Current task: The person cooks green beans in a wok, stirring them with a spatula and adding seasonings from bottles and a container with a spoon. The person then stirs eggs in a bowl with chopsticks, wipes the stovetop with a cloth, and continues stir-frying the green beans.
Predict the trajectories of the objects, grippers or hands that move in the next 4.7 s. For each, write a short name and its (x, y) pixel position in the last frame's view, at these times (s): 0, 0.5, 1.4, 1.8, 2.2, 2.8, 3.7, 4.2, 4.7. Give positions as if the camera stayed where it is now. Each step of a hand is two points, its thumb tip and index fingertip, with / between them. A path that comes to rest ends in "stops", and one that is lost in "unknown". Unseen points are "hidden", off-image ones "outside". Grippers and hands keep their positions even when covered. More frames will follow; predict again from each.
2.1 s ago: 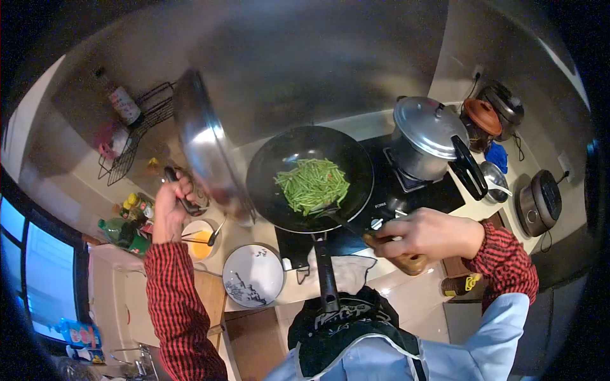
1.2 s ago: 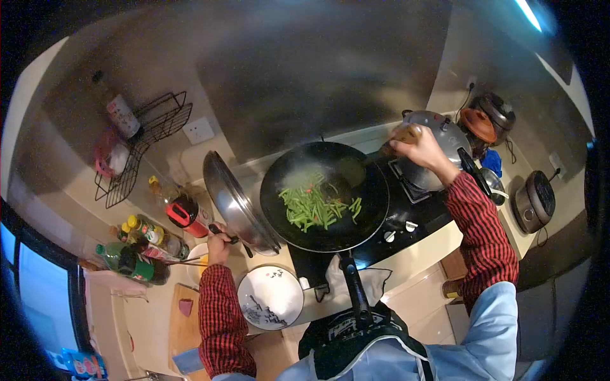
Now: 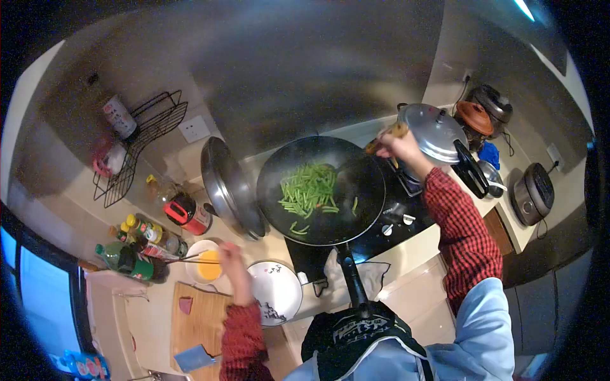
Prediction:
wooden-handled spatula: (367, 152) (346, 160) (345, 152) (367, 209) (386, 140) (365, 162) (342, 151) (374, 207) (365, 151)
green beans: (309, 190) (318, 205) (312, 197) (325, 212) (318, 194) (319, 205) (309, 203) (324, 214) (311, 197)
left hand: (234, 244)/(238, 245) (368, 293)/(371, 303) stops
right hand: (380, 135)/(380, 134) (357, 140)/(357, 139) (362, 148)/(358, 143) (394, 211)/(382, 204) (393, 127)/(393, 125) (383, 141)/(382, 140) (358, 145)/(356, 139) (398, 209)/(387, 203) (382, 133)/(380, 131)

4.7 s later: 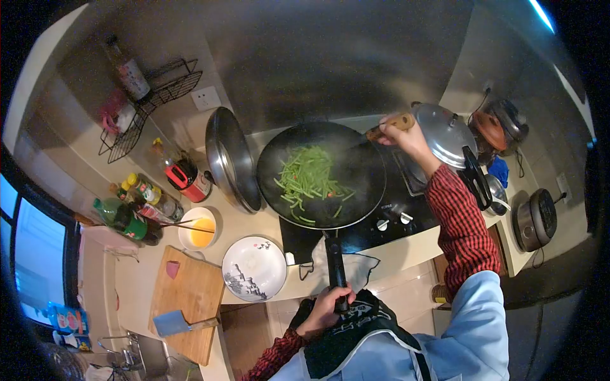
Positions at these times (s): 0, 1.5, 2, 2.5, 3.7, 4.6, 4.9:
wooden-handled spatula: (368, 138) (362, 131) (388, 132) (390, 132) (367, 143) (356, 184) (392, 132)
green beans: (308, 176) (304, 180) (322, 178) (308, 176) (308, 174) (305, 192) (312, 181)
right hand: (387, 122)/(386, 121) (379, 115)/(379, 115) (397, 106)/(403, 108) (397, 111)/(401, 111) (393, 127)/(392, 125) (379, 188)/(372, 179) (402, 118)/(404, 116)

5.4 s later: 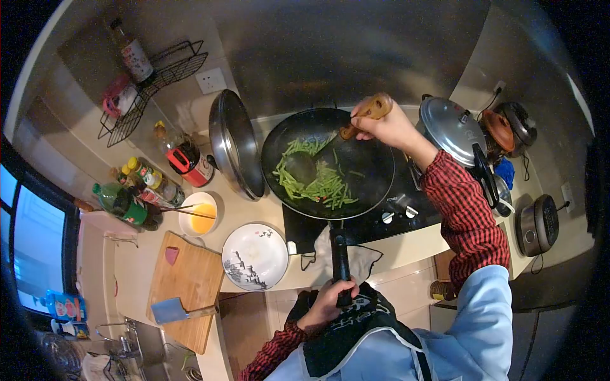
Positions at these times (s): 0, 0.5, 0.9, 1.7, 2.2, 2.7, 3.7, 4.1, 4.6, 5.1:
wooden-handled spatula: (338, 136) (387, 127) (366, 114) (400, 123) (359, 124) (397, 155) (355, 123) (384, 182) (399, 126) (352, 116)
green beans: (313, 175) (318, 169) (313, 170) (320, 164) (307, 172) (320, 172) (313, 167) (319, 188) (319, 168) (312, 170)
right hand: (358, 117)/(357, 114) (402, 107)/(405, 108) (382, 103)/(382, 101) (411, 117)/(412, 114) (388, 106)/(386, 106) (424, 144)/(422, 143) (376, 120)/(375, 116) (416, 196)/(404, 185) (411, 112)/(412, 113) (369, 115)/(368, 108)

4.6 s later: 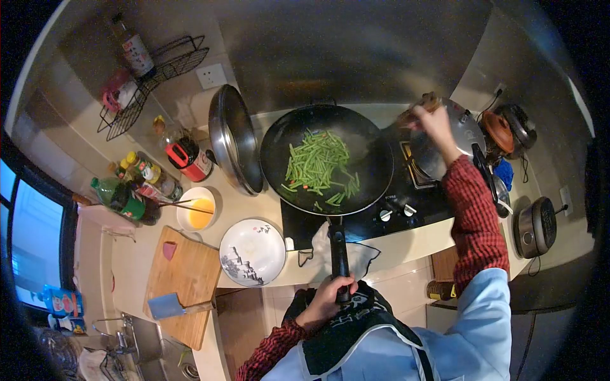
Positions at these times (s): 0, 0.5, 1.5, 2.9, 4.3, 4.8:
wooden-handled spatula: (398, 124) (352, 113) (377, 130) (382, 129) (383, 124) (343, 121)
right hand: (412, 110)/(412, 111) (370, 111)/(368, 104) (404, 109)/(404, 110) (407, 107)/(407, 109) (403, 109)/(403, 109) (361, 123)/(357, 115)

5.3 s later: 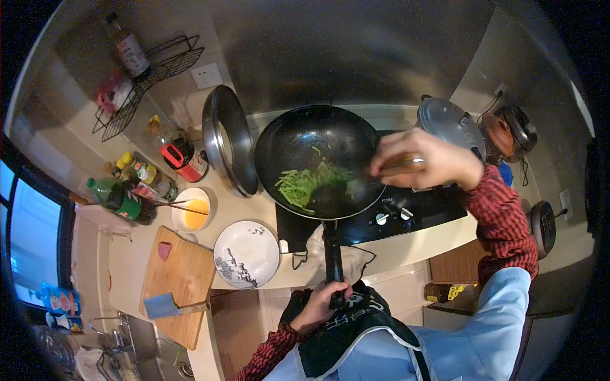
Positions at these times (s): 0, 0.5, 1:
wooden-handled spatula: (366, 177) (335, 134) (368, 170)
green beans: (311, 183) (316, 160) (328, 161)
left hand: (346, 301)/(347, 286) (342, 283)/(348, 285) (272, 280)/(279, 282)
right hand: (395, 181)/(384, 169) (349, 117)/(347, 111) (392, 189)/(386, 182)

